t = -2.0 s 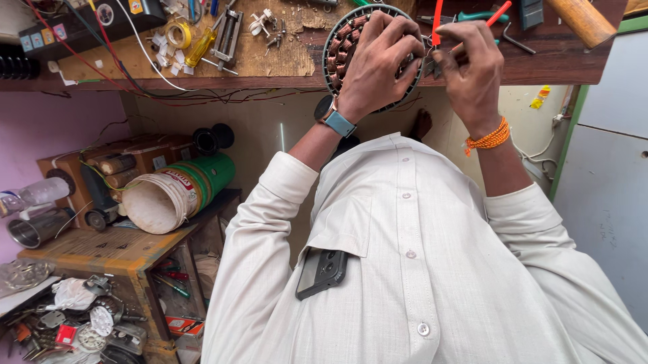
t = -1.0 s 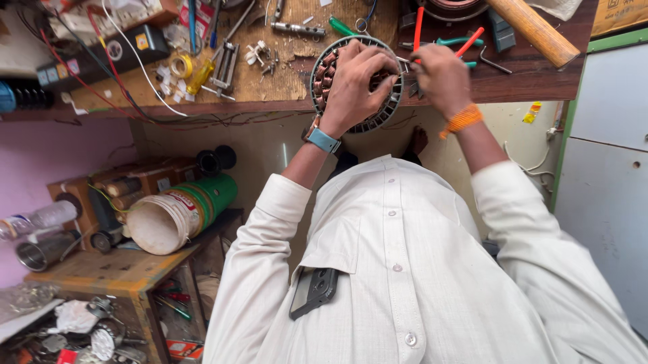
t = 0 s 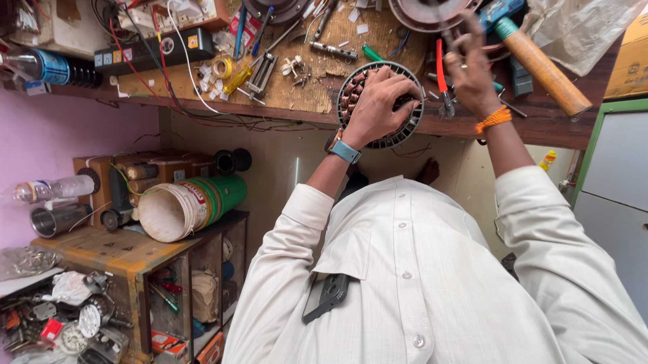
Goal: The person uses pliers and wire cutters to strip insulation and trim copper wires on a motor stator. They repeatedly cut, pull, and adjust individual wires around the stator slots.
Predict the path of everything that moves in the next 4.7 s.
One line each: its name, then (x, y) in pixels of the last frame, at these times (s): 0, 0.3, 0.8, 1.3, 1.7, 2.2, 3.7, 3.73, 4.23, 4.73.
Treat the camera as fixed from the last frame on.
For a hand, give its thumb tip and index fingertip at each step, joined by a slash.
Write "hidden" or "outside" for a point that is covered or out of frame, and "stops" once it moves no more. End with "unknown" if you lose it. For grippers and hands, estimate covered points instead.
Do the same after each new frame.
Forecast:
metal scissors: (448, 35) (472, 71) (429, 126) (427, 122) (429, 128) (453, 113) (388, 51) stops
left hand: (416, 104)/(415, 98) (416, 104)/(411, 99) (416, 103)/(413, 100) (414, 104)/(412, 100) (412, 102)/(410, 101) (418, 90)/(417, 83) (130, 63)/(127, 33) stops
right hand: (444, 40)/outside (473, 92)/(469, 79) (446, 161)/(443, 126) (443, 159)/(438, 124) (441, 156)/(437, 122) (453, 132)/(450, 107) (408, 171)/(406, 162) (405, 172)/(404, 162) (408, 180)/(407, 172) (418, 195)/(417, 186)

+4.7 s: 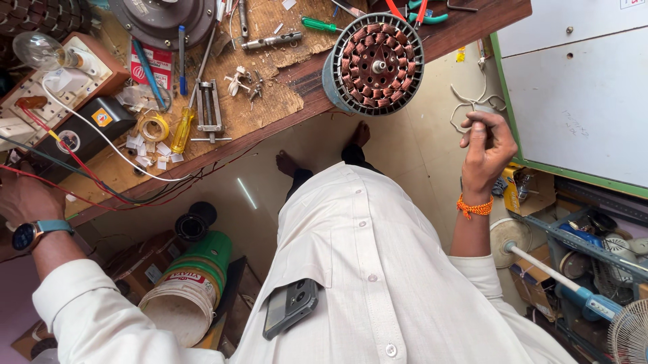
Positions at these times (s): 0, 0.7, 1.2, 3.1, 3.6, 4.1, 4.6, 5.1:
metal scissors: (349, 9) (349, 9) (349, 9) (349, 9) (349, 9) (355, 4) (409, 15) (466, 27)
small piece of sandpaper: hidden hidden hidden hidden (357, 88) (355, 95) (353, 101) (351, 107)
right hand: (478, 122)/(470, 116) (476, 129)/(469, 124) (476, 87)/(473, 79) (376, 22)/(372, 6) (346, 18)/outside outside outside (443, 8)/(430, 5)

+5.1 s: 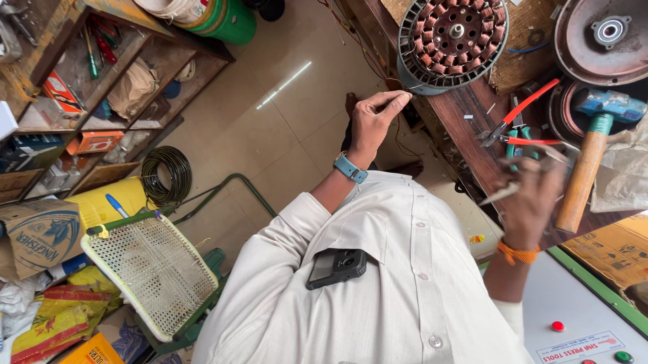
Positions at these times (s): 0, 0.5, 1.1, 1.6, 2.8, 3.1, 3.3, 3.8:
metal scissors: (506, 191) (414, 111) (468, 96) (443, 93) (474, 116) (483, 96) (466, 91) (471, 123)
small piece of sandpaper: (407, 91) (406, 96) (422, 83) (418, 92) (442, 83) (448, 81) (438, 86) (450, 106)
left hand: (402, 99)/(405, 97) (400, 104)/(407, 104) (419, 113)/(427, 78) (410, 92)/(414, 104) (418, 94)/(440, 107) (441, 83)/(453, 83) (430, 94)/(443, 97) (436, 124)/(451, 110)
right hand: (524, 162)/(525, 149) (429, 114)/(422, 93) (455, 102)/(459, 87) (434, 99)/(436, 86) (460, 120)/(462, 115) (477, 100)/(480, 90) (461, 100)/(459, 83) (465, 124)/(461, 108)

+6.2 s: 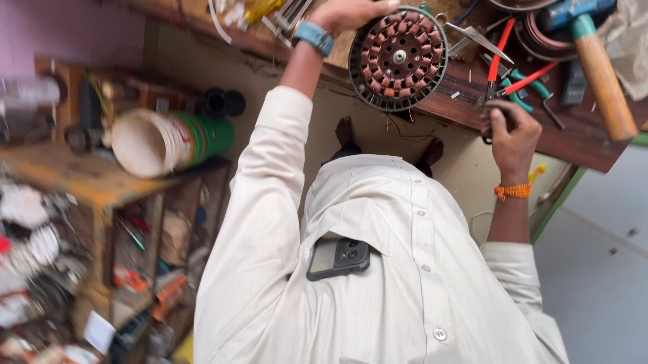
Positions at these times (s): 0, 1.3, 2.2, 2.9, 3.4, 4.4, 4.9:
right hand: (496, 109)/(489, 104) (485, 71)/(497, 70) (496, 78)/(493, 81) (473, 89)/(480, 78) (474, 86)/(476, 90) (480, 92)/(485, 77) (478, 85)/(483, 88)

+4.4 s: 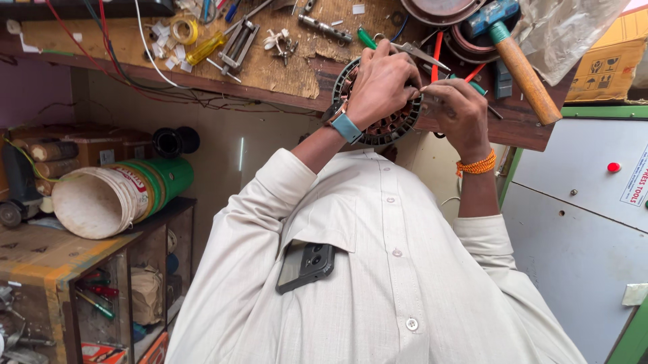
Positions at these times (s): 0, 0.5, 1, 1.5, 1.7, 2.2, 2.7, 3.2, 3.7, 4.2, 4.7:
right hand: (423, 100)/(425, 88) (420, 94)/(424, 96) (418, 105)/(435, 86) (424, 91)/(427, 94) (440, 79)/(428, 85) (423, 97)/(428, 94) (433, 94)/(435, 83) (441, 84)/(434, 90) (429, 89)/(423, 96) (420, 97)/(430, 92) (424, 96)/(431, 89)

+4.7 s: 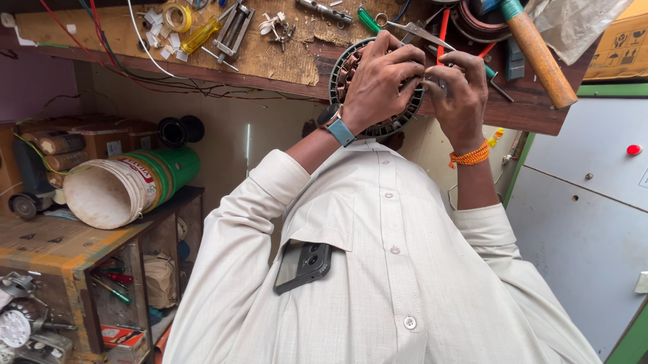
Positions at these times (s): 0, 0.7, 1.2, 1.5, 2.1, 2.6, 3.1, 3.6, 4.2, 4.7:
right hand: (428, 81)/(436, 73) (431, 75)/(435, 62) (422, 72)/(423, 77) (425, 77)/(435, 65) (426, 73)/(424, 81) (422, 79)/(428, 75) (425, 74)/(434, 61) (430, 69)/(417, 81) (430, 72)/(417, 87) (422, 73)/(421, 80)

